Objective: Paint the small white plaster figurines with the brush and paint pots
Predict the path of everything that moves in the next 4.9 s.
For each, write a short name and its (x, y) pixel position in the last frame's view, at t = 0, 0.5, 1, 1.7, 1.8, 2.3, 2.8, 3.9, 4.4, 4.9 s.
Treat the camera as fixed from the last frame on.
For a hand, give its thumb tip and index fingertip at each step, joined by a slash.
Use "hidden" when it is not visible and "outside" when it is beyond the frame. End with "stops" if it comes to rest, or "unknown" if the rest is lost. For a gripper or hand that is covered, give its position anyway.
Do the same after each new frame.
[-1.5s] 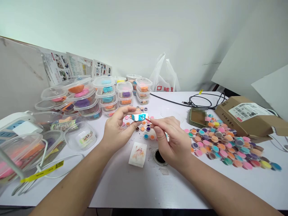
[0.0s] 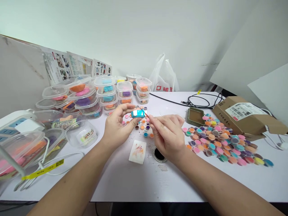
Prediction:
thin red paintbrush: (148, 116) (146, 118) (147, 119) (147, 115) (145, 118) (146, 115) (146, 115) (142, 115) (143, 119) (151, 119)
right hand: (154, 125)/(147, 116) (153, 127)/(144, 118) (153, 127)/(146, 121) (155, 124)/(147, 119) (154, 125)/(146, 120) (154, 124)/(148, 119) (155, 124)/(148, 119) (150, 123)/(143, 119) (148, 126)/(143, 123) (155, 120)/(147, 119)

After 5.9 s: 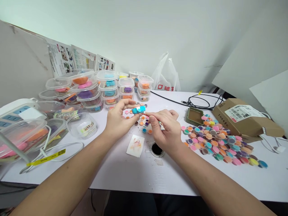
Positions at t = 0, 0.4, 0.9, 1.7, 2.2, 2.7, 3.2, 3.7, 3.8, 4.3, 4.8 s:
small turquoise car figurine: (139, 110) (140, 110) (140, 110) (141, 111) (134, 106) (136, 107) (143, 118) (143, 118) (144, 118) (144, 118) (144, 116)
thin red paintbrush: (147, 115) (151, 113) (148, 114) (149, 114) (151, 123) (148, 121) (151, 115) (150, 114) (152, 114) (150, 114) (153, 113)
left hand: (141, 114)/(135, 103) (143, 115)/(136, 104) (144, 116)/(136, 104) (146, 115)/(139, 106) (138, 109)/(129, 101) (139, 111)/(131, 101) (148, 122)/(142, 108) (147, 121)/(142, 108) stops
right hand: (150, 116)/(144, 116) (154, 114)/(147, 113) (152, 115)/(145, 116) (151, 115)/(145, 114) (151, 119)/(152, 126) (148, 122)/(150, 130) (158, 115)/(153, 117) (157, 114)/(153, 117) (157, 114)/(153, 116) (155, 114)/(151, 117) (159, 113)/(153, 114)

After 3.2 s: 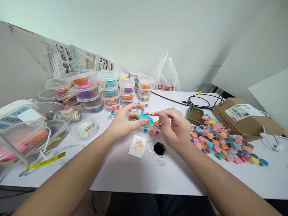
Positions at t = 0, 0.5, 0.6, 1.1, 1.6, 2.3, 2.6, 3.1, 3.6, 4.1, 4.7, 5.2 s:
small turquoise car figurine: (145, 118) (145, 118) (146, 118) (146, 119) (146, 116) (137, 109) (138, 110) (142, 116) stops
thin red paintbrush: (154, 115) (153, 114) (154, 114) (152, 114) (155, 113) (153, 124) (149, 124) (154, 114) (151, 115) (152, 113) (150, 115) (149, 115)
left hand: (150, 122)/(144, 108) (150, 121)/(144, 108) (150, 122)/(144, 108) (150, 122)/(144, 107) (150, 120)/(144, 107) (140, 113)/(134, 101) (141, 113)/(135, 101) (144, 119)/(140, 105) (146, 121)/(142, 106) (146, 121)/(142, 106) (143, 121)/(142, 106) (141, 120)/(142, 107)
right hand: (160, 115)/(155, 117) (159, 114)/(155, 117) (160, 114)/(155, 116) (158, 114)/(153, 117) (162, 113)/(156, 114) (154, 120)/(157, 128) (149, 125)/(151, 131) (160, 111)/(154, 114) (157, 113)/(153, 116) (158, 112)/(154, 115) (155, 114)/(152, 117) (154, 114)/(152, 118)

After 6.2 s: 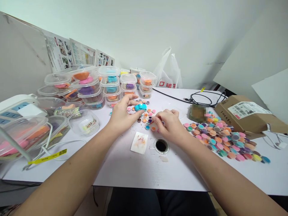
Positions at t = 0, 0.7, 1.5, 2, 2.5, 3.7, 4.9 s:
small turquoise car figurine: (140, 107) (147, 112) (151, 117) (151, 118) (151, 118) (151, 119) (148, 114)
thin red paintbrush: (152, 122) (159, 115) (160, 111) (160, 112) (161, 111) (164, 112) (165, 114)
left hand: (143, 111)/(138, 98) (148, 116)/(146, 102) (153, 122)/(151, 103) (152, 122)/(151, 104) (153, 123)/(151, 103) (152, 123)/(152, 103) (151, 118)/(151, 101)
right hand: (153, 118)/(156, 126) (166, 113)/(160, 116) (169, 107)/(161, 112) (167, 108)/(160, 113) (170, 107)/(163, 111) (175, 108)/(166, 112) (175, 106)/(171, 117)

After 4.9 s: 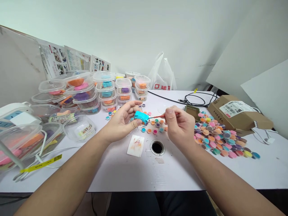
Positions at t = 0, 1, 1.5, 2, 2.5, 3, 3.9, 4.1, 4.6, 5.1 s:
small turquoise car figurine: (142, 117) (139, 113) (138, 112) (138, 110) (138, 111) (130, 106) (141, 120) stops
thin red paintbrush: (157, 117) (151, 116) (151, 117) (154, 112) (147, 130) (145, 126) (154, 117) (153, 117) (152, 120) (153, 116)
left hand: (144, 121)/(144, 105) (143, 116)/(135, 99) (142, 115)/(135, 99) (141, 112)/(133, 100) (135, 108)/(137, 107) (132, 103)/(129, 104) (145, 126)/(144, 107) (145, 126)/(144, 107) (145, 125)/(143, 107) (144, 124)/(143, 107)
right hand: (165, 109)/(163, 119) (157, 120)/(154, 119) (154, 119)/(154, 118) (161, 114)/(159, 116) (147, 120)/(154, 133) (148, 123)/(152, 131) (159, 109)/(158, 120) (157, 111)/(157, 121) (157, 112)/(157, 121) (158, 110)/(158, 120)

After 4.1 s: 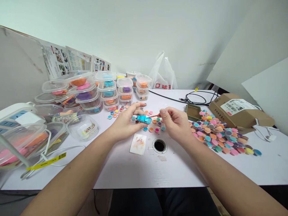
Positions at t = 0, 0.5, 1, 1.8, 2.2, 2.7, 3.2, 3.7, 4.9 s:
left hand: (148, 125)/(146, 106) (147, 124)/(146, 106) (147, 123)/(145, 106) (148, 123)/(144, 106) (148, 122)/(145, 106) (146, 122)/(144, 105) (146, 122)/(145, 105) (145, 120)/(144, 104) (144, 120)/(142, 103)
right hand: (160, 109)/(159, 119) (159, 111)/(159, 120) (161, 109)/(160, 119) (161, 109)/(159, 117) (159, 109)/(158, 117) (161, 110)/(160, 115) (160, 112)/(160, 117) (158, 113)/(158, 117) (156, 118)/(156, 121)

